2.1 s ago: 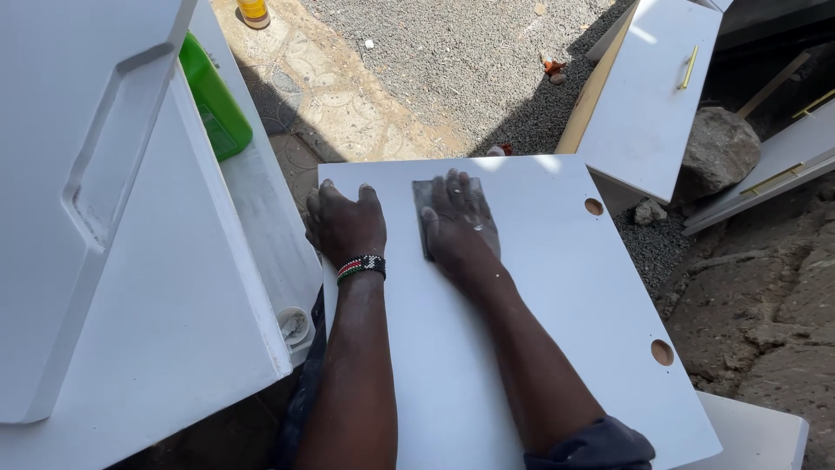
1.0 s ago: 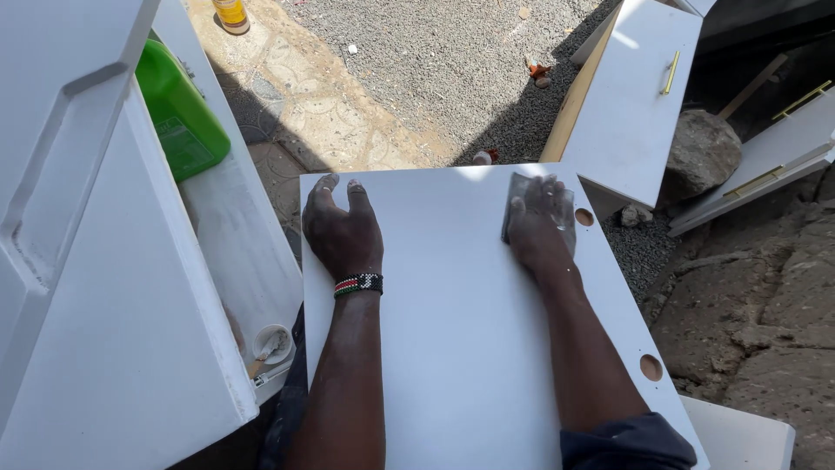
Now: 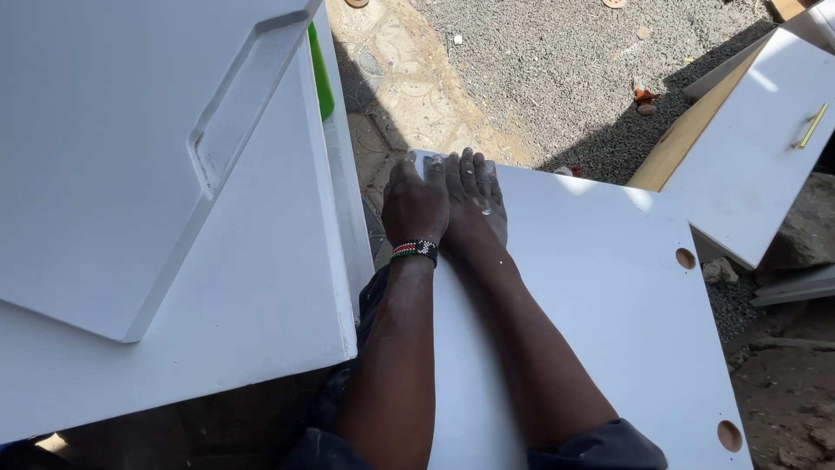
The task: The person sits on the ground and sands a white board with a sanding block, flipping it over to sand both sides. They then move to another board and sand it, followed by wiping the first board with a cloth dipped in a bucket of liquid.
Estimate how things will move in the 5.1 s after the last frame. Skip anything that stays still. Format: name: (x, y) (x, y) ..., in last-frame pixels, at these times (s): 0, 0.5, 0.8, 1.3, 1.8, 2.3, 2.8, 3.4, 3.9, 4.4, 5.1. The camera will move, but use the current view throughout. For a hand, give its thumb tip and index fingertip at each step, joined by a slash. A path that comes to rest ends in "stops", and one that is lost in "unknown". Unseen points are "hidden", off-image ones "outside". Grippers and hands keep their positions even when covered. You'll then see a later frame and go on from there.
white cabinet door board with two hinge holes: (555, 333) (553, 343) (543, 342) (544, 337) (535, 334) (536, 340) (537, 338) (534, 335) (532, 338) (531, 333) (552, 341)
gray sandpaper piece: (470, 189) (514, 224) (664, 232) (606, 264) (553, 241) (547, 276) (615, 236) (533, 339) (594, 401) (561, 431) (630, 434)
left hand: (435, 158)/(414, 156) (486, 173)/(480, 164) (498, 184)/(499, 176) (578, 234)/(574, 225) (560, 270)/(557, 230) (549, 230)/(545, 225) (532, 199)/(531, 200) (582, 249)/(557, 223) (565, 353)/(551, 295) (513, 308)/(474, 252) (464, 276)/(438, 238)
right hand: (436, 189)/(456, 158) (483, 226)/(502, 198) (636, 210)/(662, 204) (586, 248)/(603, 227) (609, 228)/(639, 222) (580, 279)/(590, 247) (580, 232)/(607, 216) (524, 337)/(549, 292) (571, 395)/(603, 365) (542, 443)/(573, 398) (562, 421)/(596, 371)

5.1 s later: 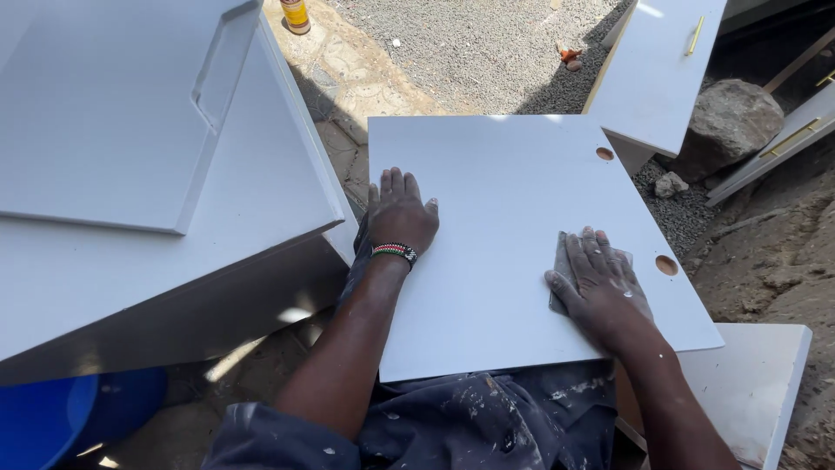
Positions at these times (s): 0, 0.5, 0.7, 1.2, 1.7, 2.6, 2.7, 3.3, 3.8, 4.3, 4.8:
white cabinet door board with two hinge holes: (515, 228) (523, 226) (525, 223) (529, 228) (523, 223) (526, 229) stops
gray sandpaper piece: (591, 277) (545, 253) (440, 312) (506, 281) (525, 287) (443, 257) (429, 312) (452, 251) (497, 254) (479, 272) (451, 292)
left hand: (434, 198)/(407, 177) (437, 196)/(433, 191) (443, 196)/(442, 208) (473, 232)/(459, 213) (455, 296)/(408, 251) (433, 234)/(419, 247) (439, 210)/(432, 211) (443, 203)/(434, 202) (461, 320)/(419, 277) (460, 354)/(461, 316) (448, 239)/(443, 238)
right hand: (535, 281)/(557, 243) (491, 260)/(514, 220) (414, 325)/(424, 267) (470, 290)/(485, 242) (489, 296)/(494, 256) (392, 289)/(395, 259) (390, 323)/(392, 280) (408, 263)/(420, 224) (482, 239)/(523, 227) (469, 261)/(513, 232) (403, 290)/(398, 266)

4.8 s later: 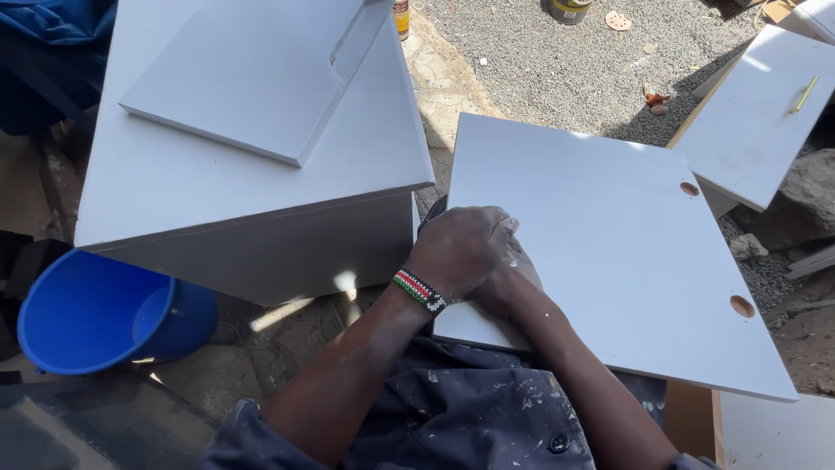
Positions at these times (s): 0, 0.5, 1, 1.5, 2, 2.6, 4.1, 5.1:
gray sandpaper piece: (501, 284) (470, 298) (477, 271) (531, 238) (539, 258) (524, 259) (661, 288) (703, 311)
left hand: (514, 227)/(506, 228) (524, 170)/(528, 186) (516, 164)/(516, 185) (492, 238)/(484, 211) (485, 355)/(490, 329) (550, 125)/(548, 124) (567, 222)/(546, 191) (585, 300)/(554, 250)
right hand: (456, 272)/(453, 252) (449, 285)/(468, 246) (449, 262)/(471, 228) (518, 225)/(546, 213) (511, 267)/(498, 248) (484, 284)/(478, 261) (619, 266)/(639, 248) (659, 282)/(681, 270)

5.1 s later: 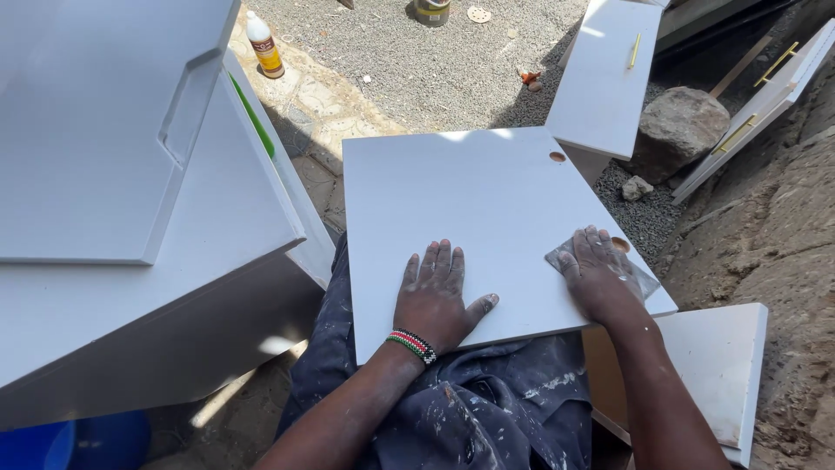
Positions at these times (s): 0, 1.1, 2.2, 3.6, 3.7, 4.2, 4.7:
white cabinet door board with two hinge holes: (480, 228) (481, 223) (512, 30) outside outside outside outside
gray sandpaper piece: (601, 268) (553, 279) (517, 19) outside outside outside outside
left hand: (492, 296)/(457, 255) (483, 299)/(488, 267) (490, 34)/(482, 43) outside outside outside outside
right hand: (559, 254)/(575, 235) (545, 327)/(520, 269) (549, 23)/(551, 25) outside outside outside outside

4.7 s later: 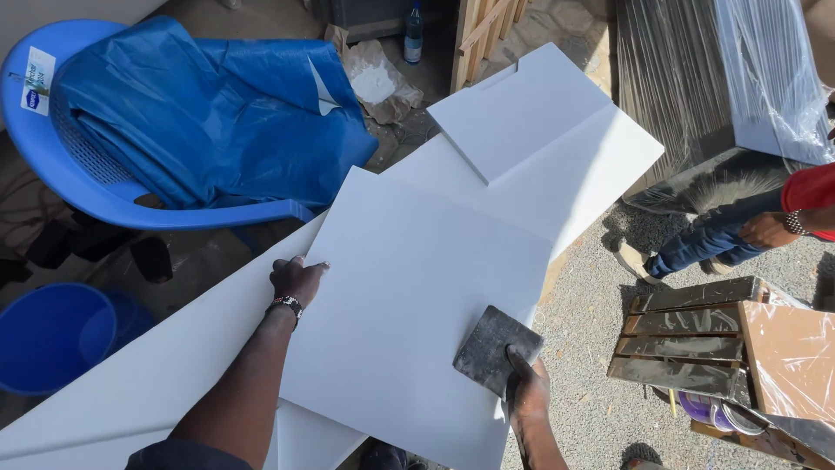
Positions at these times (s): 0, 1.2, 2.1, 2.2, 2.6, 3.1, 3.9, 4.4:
white cabinet door board with two hinge holes: (411, 320) (403, 294) (396, 289) (395, 290) (395, 289) (398, 296) stops
gray sandpaper piece: (497, 351) (461, 311) (523, 248) (510, 212) (471, 245) (456, 227) (459, 238) (461, 263)
left hand: (324, 262)/(302, 260) (429, 289)/(435, 261) (453, 237)/(445, 211) (434, 234)/(426, 213) (419, 230)/(405, 208) (410, 230)/(406, 209) (415, 230)/(406, 208) (431, 235)/(406, 206)
right hand: (506, 352)/(513, 341) (443, 329)/(456, 298) (525, 234)/(525, 225) (514, 221)/(507, 202) (453, 265)/(457, 231) (435, 240)/(437, 210) (427, 251)/(454, 224) (465, 249)/(469, 247)

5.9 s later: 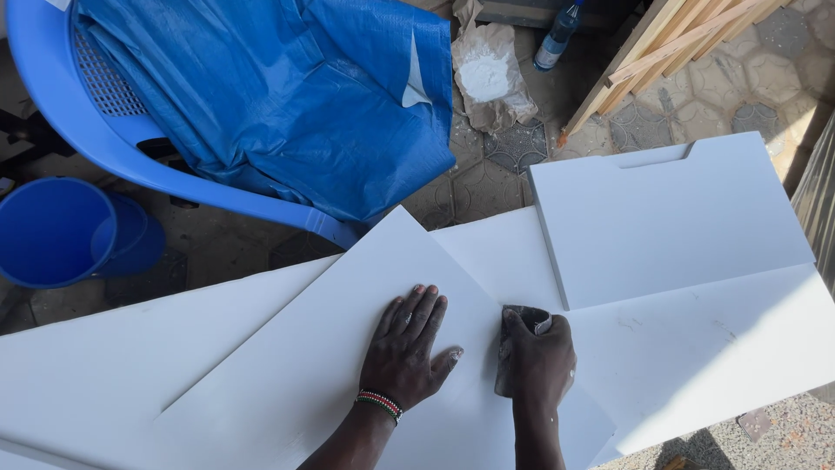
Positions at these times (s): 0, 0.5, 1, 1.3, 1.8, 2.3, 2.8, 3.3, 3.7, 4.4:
gray sandpaper piece: (521, 349) (527, 379) (513, 352) (515, 351) (511, 343) (502, 377) (498, 337) (498, 361) (491, 375) (490, 346)
left hand: (460, 347)/(444, 297) (459, 351)/(444, 299) (458, 350)/(444, 300) (459, 350)/(444, 300) (459, 348)/(445, 299) (451, 338)/(445, 297) stops
right hand: (513, 318)/(526, 331) (512, 337)/(535, 352) (501, 320)/(522, 339) (502, 321)/(522, 338) (498, 307)/(520, 323) (477, 389)/(491, 344) (466, 347)/(490, 307) (469, 370)/(491, 330) (451, 370)/(484, 331) (463, 338)/(495, 315)

